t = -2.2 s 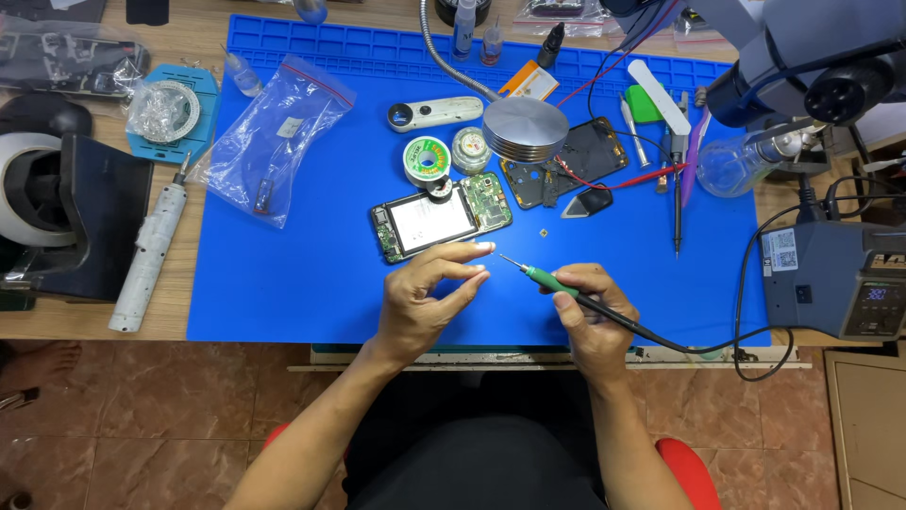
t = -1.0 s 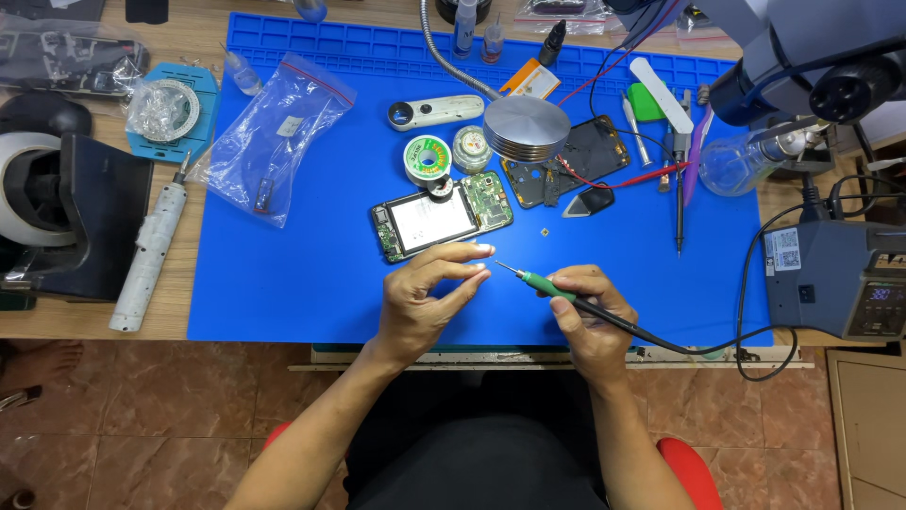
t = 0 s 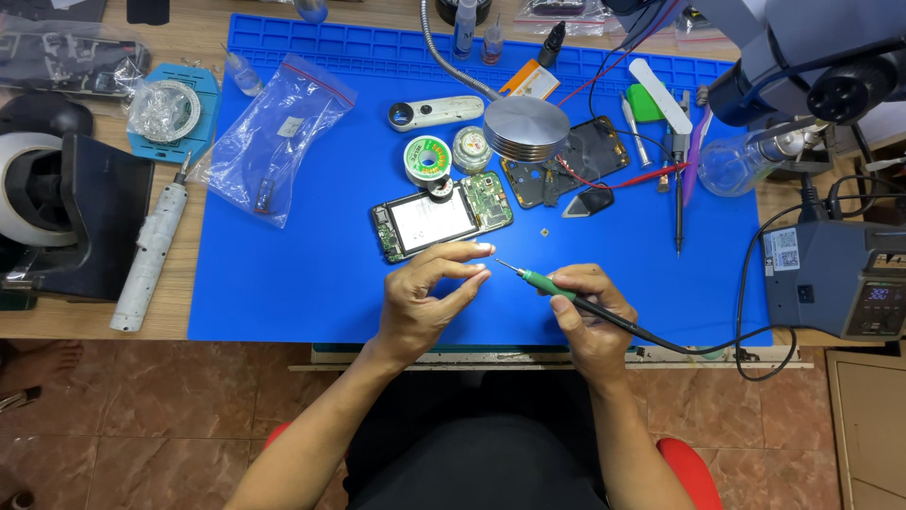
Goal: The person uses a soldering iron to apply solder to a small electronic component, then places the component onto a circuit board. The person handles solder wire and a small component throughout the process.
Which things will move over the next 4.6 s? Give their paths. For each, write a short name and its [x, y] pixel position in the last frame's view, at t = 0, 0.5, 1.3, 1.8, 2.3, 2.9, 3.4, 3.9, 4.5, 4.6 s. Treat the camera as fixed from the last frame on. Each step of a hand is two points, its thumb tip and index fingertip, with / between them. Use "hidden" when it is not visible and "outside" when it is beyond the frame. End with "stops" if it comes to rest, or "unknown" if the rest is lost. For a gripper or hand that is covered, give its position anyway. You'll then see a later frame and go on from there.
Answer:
green and black soldering iron: [568, 295] [567, 293] [568, 293] [608, 317] [618, 340] [569, 293] [560, 282] [598, 269] [599, 262] [597, 258]
small metal wire spool: [440, 187] [440, 187] [440, 187] [440, 187] [440, 187] [440, 187] [440, 187] [440, 187] [480, 250] [487, 262]
left hand: [492, 276]/[490, 270] [491, 275]/[489, 269] [494, 276]/[490, 272] [460, 258]/[463, 253] [477, 271]/[477, 250] [488, 274]/[491, 252] [475, 270]/[479, 243] [445, 231]/[445, 211] [463, 213]/[454, 219] [496, 270]/[489, 279]
right hand: [557, 297]/[560, 283] [557, 294]/[558, 282] [557, 296]/[559, 282] [580, 314]/[589, 297] [592, 325]/[609, 315] [517, 288]/[533, 273] [510, 274]/[527, 269] [557, 252]/[563, 246] [569, 252]/[570, 244] [568, 251]/[569, 242]

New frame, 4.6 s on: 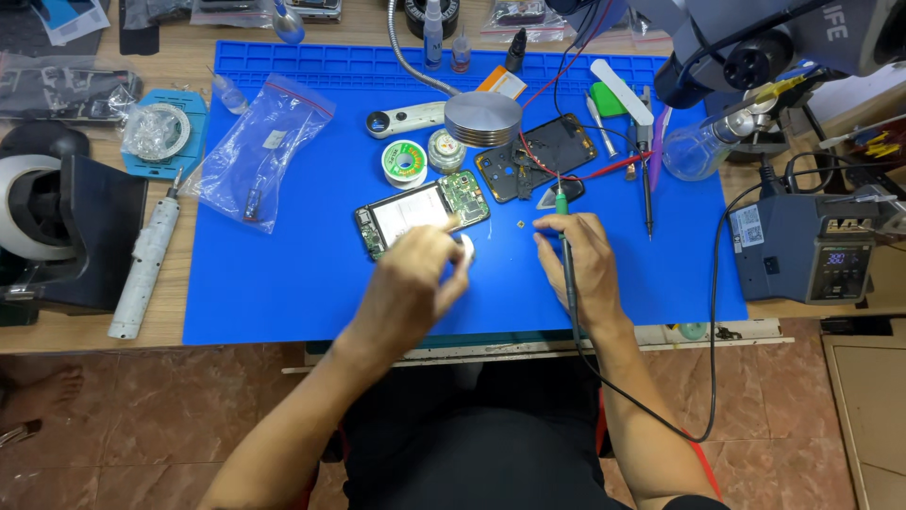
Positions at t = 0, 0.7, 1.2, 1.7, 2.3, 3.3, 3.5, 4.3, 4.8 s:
green and black soldering iron: [565, 241] [540, 250] [534, 249] [539, 251] [537, 265] [541, 262] [538, 263] [530, 252] [536, 266]
small metal wire spool: [462, 251] [451, 269] hidden hidden hidden hidden hidden [458, 276] [458, 276]
thin strand of solder wire: [450, 258] [450, 258] [481, 258] hidden hidden hidden [506, 266] stops
left hand: [469, 256]/[462, 264] [456, 280]/[459, 258] [473, 264]/[471, 262] [471, 256]/[470, 253] [499, 275]/[498, 249] [497, 272]/[494, 262] [500, 268]/[499, 263] [484, 260]/[480, 261] [497, 269]/[494, 268]
right hand: [537, 236]/[537, 227] [512, 247]/[514, 240] [512, 247]/[509, 238] [510, 257]/[509, 242] [506, 270]/[508, 263] [515, 264]/[517, 263] [513, 266]/[515, 264] [508, 248]/[511, 247] [506, 270]/[511, 267]

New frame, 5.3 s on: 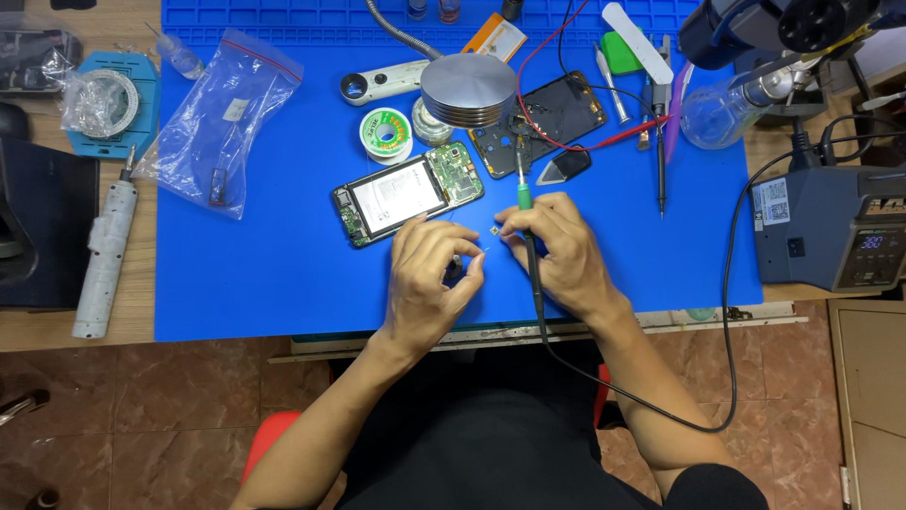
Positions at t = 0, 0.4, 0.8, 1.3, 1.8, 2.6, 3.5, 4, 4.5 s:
green and black soldering iron: [529, 238] [545, 202] [528, 180] [521, 186] [521, 187] [512, 196] [511, 198] [516, 199] [523, 205]
tiny square electronic component: [494, 231] [491, 216] [469, 177] [466, 174] [468, 174] [460, 197] [460, 195] [462, 194] [472, 197]
left hand: [484, 255]/[477, 256] [471, 246]/[468, 249] [452, 236]/[448, 238] [449, 237]/[447, 237] [450, 238]/[446, 238] stops
right hand: [504, 234]/[503, 233] [505, 208]/[520, 200] [480, 184]/[507, 169] [468, 178]/[493, 177] [472, 178]/[495, 179] [468, 198]/[490, 190] [466, 199]/[490, 191] [468, 199]/[495, 193] [472, 205]/[501, 200]

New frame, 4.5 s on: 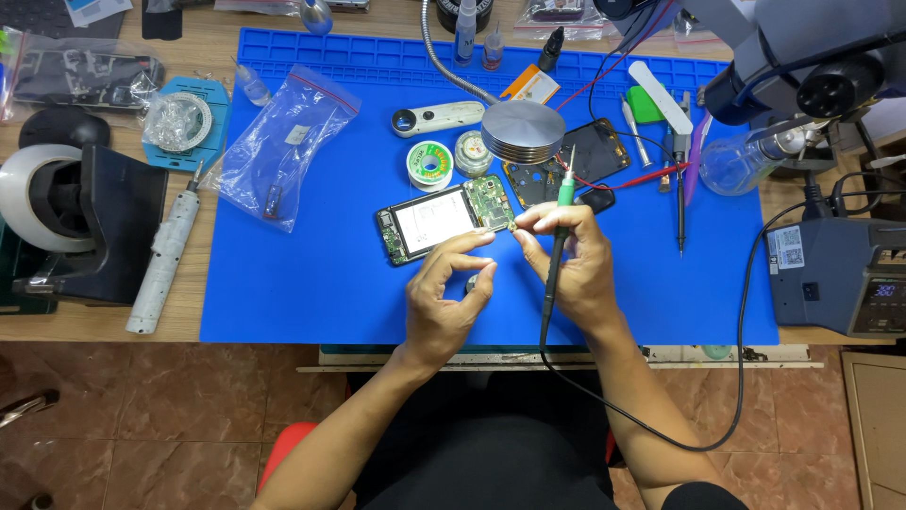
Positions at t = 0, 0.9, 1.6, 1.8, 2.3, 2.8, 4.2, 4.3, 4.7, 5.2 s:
green and black soldering iron: [561, 235] [571, 270] [604, 302] [601, 306] [600, 307] [591, 303] [579, 307] stops
tiny square electronic component: [511, 225] [529, 262] stops
left hand: [496, 266]/[493, 265] [508, 279]/[504, 282] [518, 274]/[511, 277] stops
right hand: [513, 232]/[541, 229] [549, 261]/[547, 254] [573, 289]/[578, 277] [569, 290]/[574, 283] [572, 290]/[577, 284] [559, 287]/[568, 280] [553, 291]/[555, 283] stops

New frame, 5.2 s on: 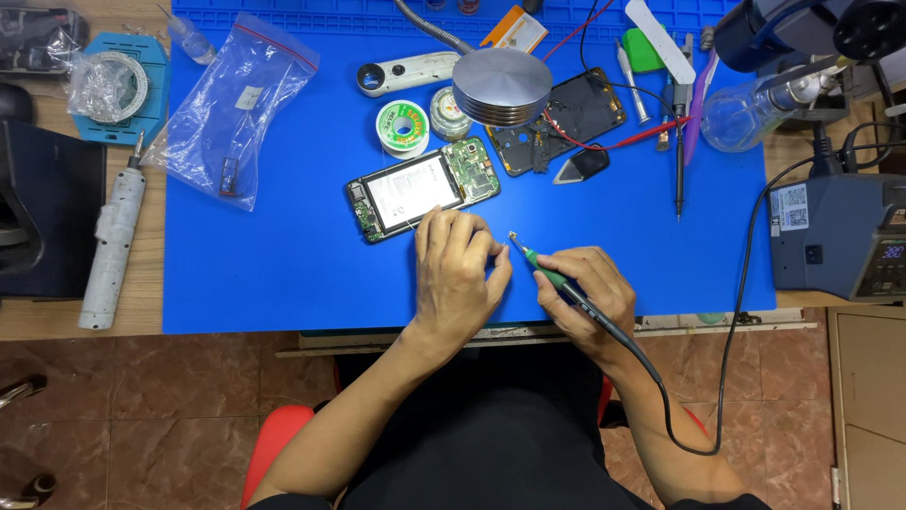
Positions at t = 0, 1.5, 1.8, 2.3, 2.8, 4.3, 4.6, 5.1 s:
green and black soldering iron: [565, 285] [583, 286] [579, 285] [567, 285] [566, 285] [581, 283] [584, 265] [555, 251]
right hand: [536, 269]/[538, 260] [554, 266]/[557, 258] [548, 268]/[554, 259] [538, 271]/[540, 261] [536, 270]/[538, 259] [551, 265]/[556, 253] [560, 258]/[551, 239] [521, 248]/[521, 227]

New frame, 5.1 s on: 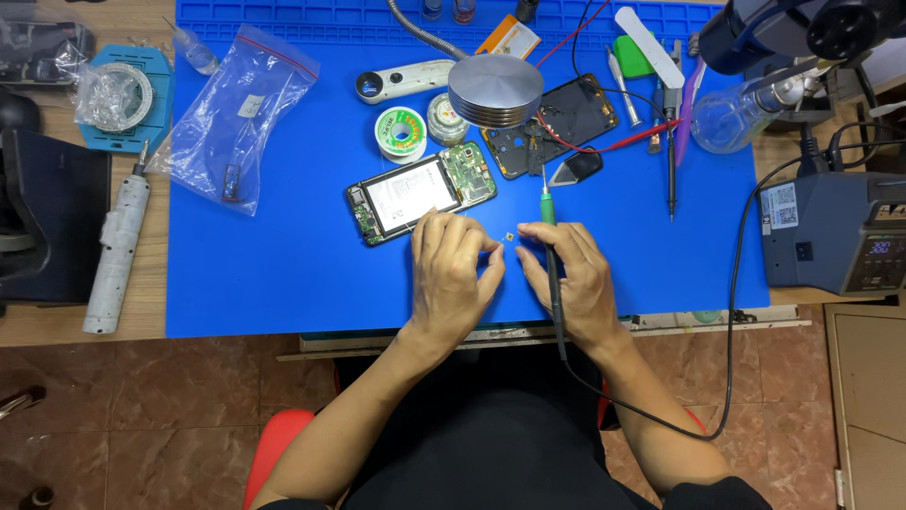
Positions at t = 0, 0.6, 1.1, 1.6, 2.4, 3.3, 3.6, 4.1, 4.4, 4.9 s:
green and black soldering iron: [551, 249] [535, 244] [541, 236] [611, 231] [599, 273] [583, 284] [588, 277] [598, 265] [601, 258] [588, 269]
thin strand of solder wire: hidden hidden hidden [498, 266] [511, 239] [513, 238] stops
left hand: [498, 248]/[491, 251] [492, 239]/[487, 240] [497, 252]/[487, 240] [374, 171]/[396, 151] [492, 233]/[492, 229] [498, 240]/[500, 235] [503, 239]/[502, 237] stops
right hand: [518, 248]/[517, 227] [507, 242]/[507, 224] [519, 233]/[514, 220] [587, 217]/[578, 206] [574, 263]/[577, 232] [561, 274]/[556, 259] [569, 268]/[561, 251] [573, 255]/[573, 242] [574, 248]/[579, 232] [559, 260]/[567, 250]

